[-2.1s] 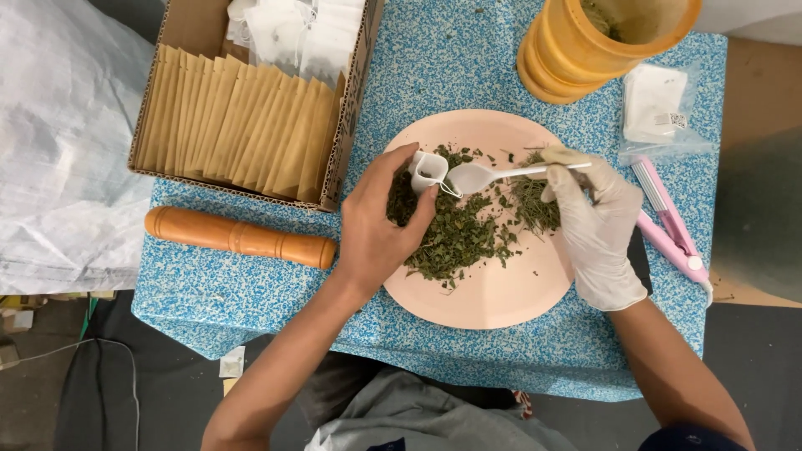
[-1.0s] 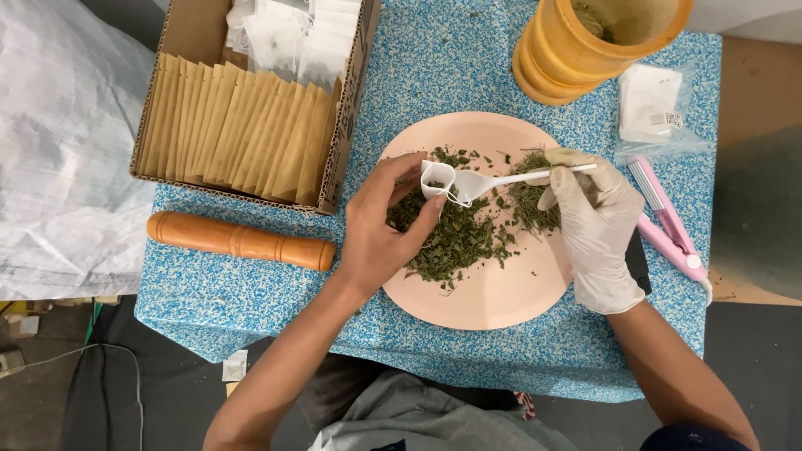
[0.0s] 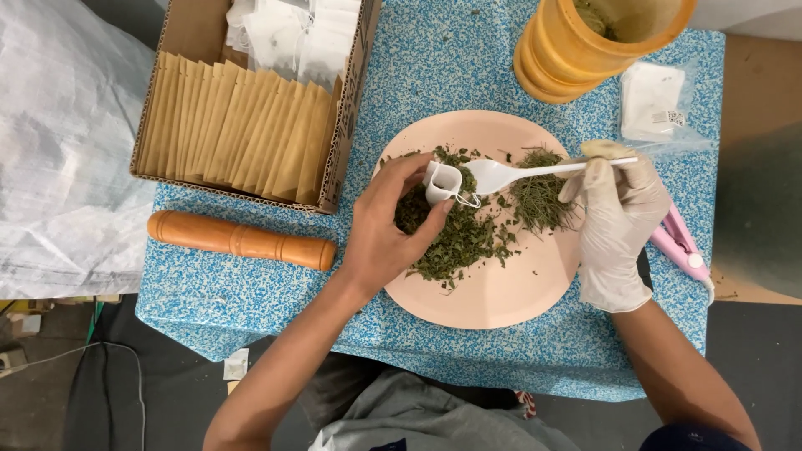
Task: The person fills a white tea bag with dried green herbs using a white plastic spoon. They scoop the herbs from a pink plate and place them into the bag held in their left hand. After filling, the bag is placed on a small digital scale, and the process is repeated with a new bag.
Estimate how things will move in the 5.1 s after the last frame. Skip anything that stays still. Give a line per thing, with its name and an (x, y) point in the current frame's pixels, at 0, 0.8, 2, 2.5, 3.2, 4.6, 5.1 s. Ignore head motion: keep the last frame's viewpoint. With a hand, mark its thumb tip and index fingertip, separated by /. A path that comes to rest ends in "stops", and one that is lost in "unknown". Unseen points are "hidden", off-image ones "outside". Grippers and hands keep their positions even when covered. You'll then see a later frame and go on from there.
white plastic spoon: (541, 172) (562, 183) (561, 192) (551, 171) (536, 179) (515, 185) (517, 185)
left hand: (447, 203)/(434, 158) (454, 216)/(448, 166) (436, 197)/(429, 146) (433, 197)/(426, 149) (446, 207)/(442, 158) stops
right hand: (596, 156)/(585, 146) (626, 179)/(617, 171) (622, 214)/(615, 200) (596, 152)/(582, 149) (582, 153)/(562, 159) (557, 165)/(545, 166) (563, 166)/(548, 167)

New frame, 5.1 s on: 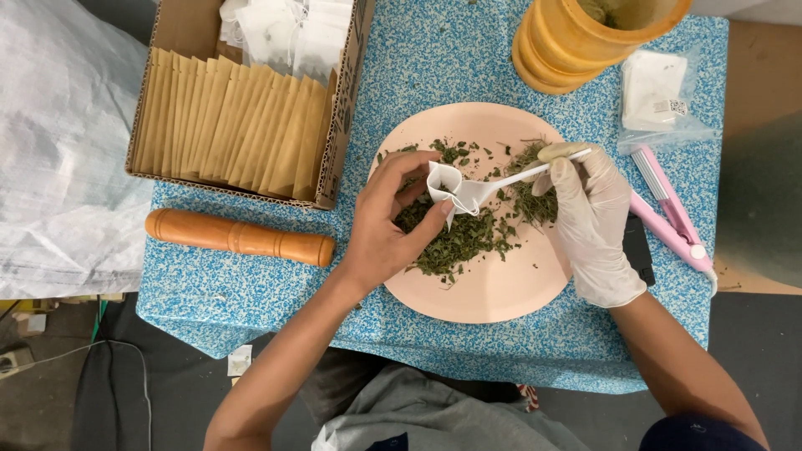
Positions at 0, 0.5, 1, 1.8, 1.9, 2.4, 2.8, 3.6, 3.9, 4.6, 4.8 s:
white plastic spoon: (516, 178) (517, 176) (526, 171) (560, 174) (557, 182) (543, 202) (538, 204) (561, 171) (540, 156) (511, 175) (510, 176)
white drawstring tea bag: (444, 184) (441, 184) (436, 180) (445, 191) (443, 191) (441, 191) (447, 189) (412, 176) (412, 173) (416, 199) (420, 199)
left hand: (447, 201)/(441, 155) (446, 202)/(437, 152) (444, 202)/(430, 147) (454, 212)/(435, 145) (453, 212)/(434, 144) (453, 211)/(435, 144) (450, 211)/(433, 146) (414, 179)/(427, 144) (425, 186)/(429, 137) (435, 225)/(423, 134) (426, 238)/(424, 136)
right hand: (563, 158)/(548, 158) (567, 155)/(551, 156) (581, 146)/(560, 148) (625, 175)/(604, 165) (619, 186)/(603, 176) (601, 228)/(588, 218) (593, 240)/(575, 225) (625, 199)/(609, 184) (594, 159)/(575, 147) (555, 158)/(541, 159) (558, 156)/(542, 158)

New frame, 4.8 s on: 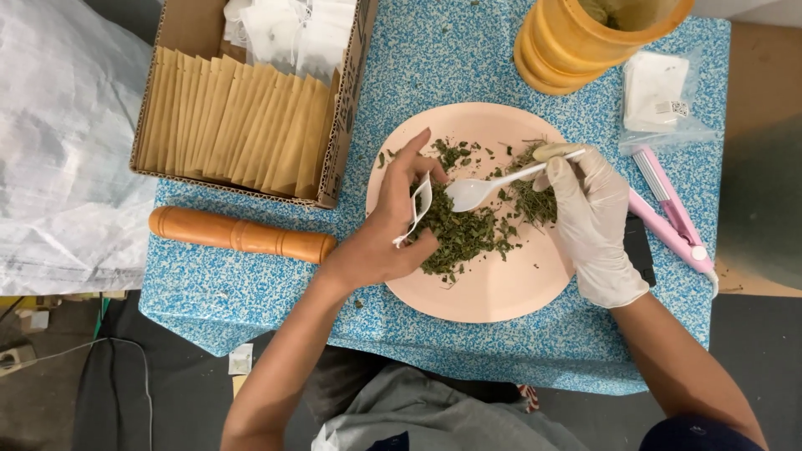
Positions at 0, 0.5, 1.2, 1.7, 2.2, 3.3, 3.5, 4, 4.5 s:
white plastic spoon: (513, 177) (530, 171) (514, 155) (502, 177) (536, 164) (532, 178) (534, 176) (551, 170) (549, 184)
white drawstring tea bag: (422, 199) (415, 202) (433, 212) (422, 186) (430, 190) (431, 190) (430, 190) (434, 193) (439, 196)
left hand: (428, 237)/(427, 137) (452, 221)/(438, 161) (437, 241)/(431, 144) (432, 208)/(428, 160) (441, 212)/(433, 158) (440, 205)/(434, 154) (437, 203)/(433, 151) (439, 210)/(438, 161) (444, 215)/(442, 155)
right hand: (560, 157)/(545, 159) (587, 151)/(568, 150) (561, 143)/(550, 140) (538, 162)/(530, 157) (584, 146)/(565, 143) (588, 154)/(564, 157) (592, 156)/(568, 155) (605, 151)/(583, 148) (608, 185)/(589, 174)

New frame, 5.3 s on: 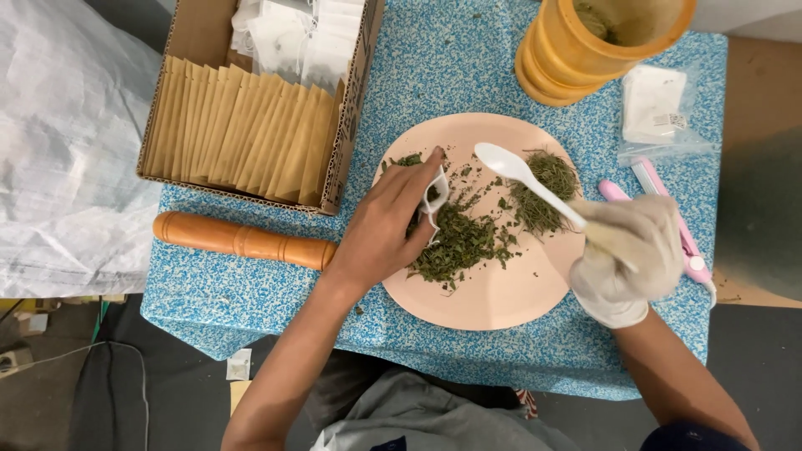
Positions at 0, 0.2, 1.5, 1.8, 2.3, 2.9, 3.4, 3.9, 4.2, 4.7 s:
white plastic spoon: (549, 197) (542, 154) (477, 220) stops
white drawstring tea bag: (434, 197) (423, 181) (335, 411) (343, 372) (463, 335) (468, 334) (504, 331) (520, 320) (510, 329) (511, 335)
left hand: (432, 212)/(438, 154) (414, 184)/(427, 149) (338, 440)/(327, 383) (358, 397)/(349, 373) (442, 360)/(448, 342) (458, 366)/(461, 342) (492, 348)/(493, 350) (516, 334)/(507, 331) (510, 321)/(505, 322) (508, 301)/(484, 328)
right hand: (596, 223)/(577, 229) (585, 176)/(559, 170) (618, 318)/(650, 298) (622, 335)/(677, 320) (443, 369)/(459, 329) (454, 347)/(467, 329) (484, 335)/(490, 302) (492, 326)/(504, 300) (497, 317)/(516, 311) (496, 342)/(512, 293)

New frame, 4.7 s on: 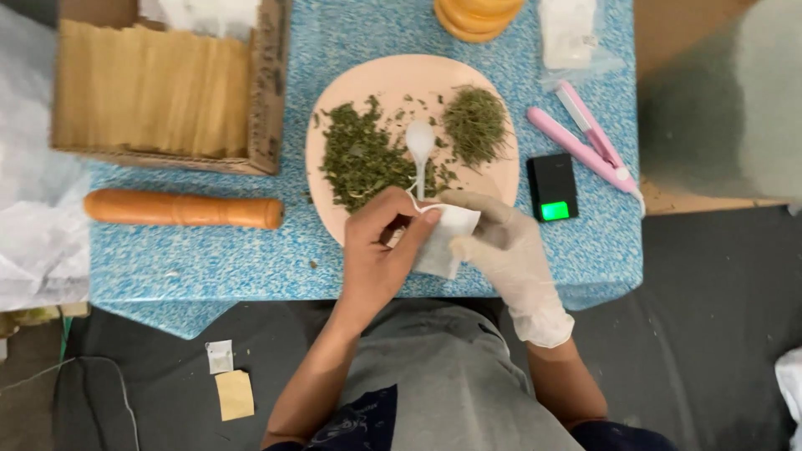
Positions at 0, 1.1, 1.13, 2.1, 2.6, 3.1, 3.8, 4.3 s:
white drawstring tea bag: (445, 241) (570, 161) (571, 160) (559, 166) (559, 166) (559, 166) (559, 164) (573, 110)
left hand: (435, 206)/(417, 236) (552, 135)/(543, 145) (551, 134)/(543, 145) (548, 122)/(548, 106) (544, 104)/(529, 116) (523, 131)/(507, 135) (530, 139)/(522, 137) (549, 122)/(548, 117)
right hand: (434, 251)/(446, 208) (581, 169)/(591, 157) (580, 169)/(591, 157) (627, 166)/(622, 147) (614, 113)/(605, 105) (586, 116)/(579, 125) (575, 141)/(575, 126) (565, 173)/(561, 121)

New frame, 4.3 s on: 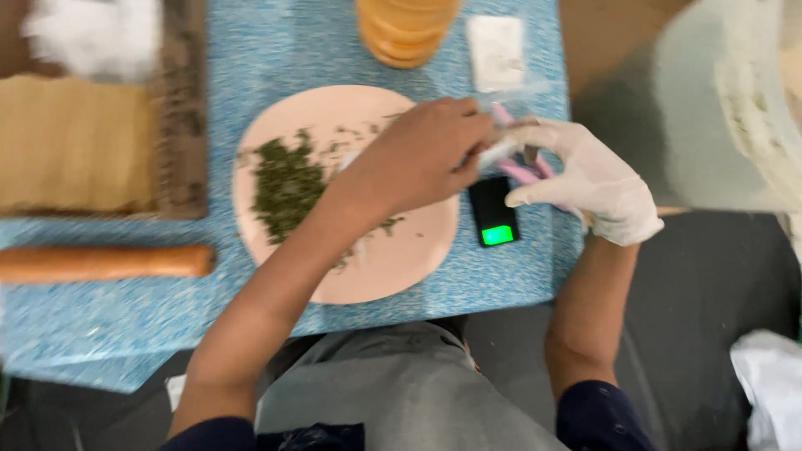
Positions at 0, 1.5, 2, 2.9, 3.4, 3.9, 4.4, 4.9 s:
white drawstring tea bag: (495, 152) outside (27, 25) (33, 40) (37, 48) stops
clear plastic packet of empty tea bags: (500, 59) (500, 59) (500, 59) (500, 59) (500, 59) (500, 59) (500, 38) (526, 29)
left hand: (474, 163)/(474, 157) outside outside/(14, 13) outside (253, 176)/(314, 162) (478, 105)/(482, 88) (497, 69)/(491, 78) (513, 56)/(513, 58)
right hand: (495, 211)/(489, 158) (28, 2)/outside (30, 58)/(39, 36) outside (532, 37)/(515, 24) (506, 97)/(519, 94) (515, 81)/(525, 80) (513, 45)/outside

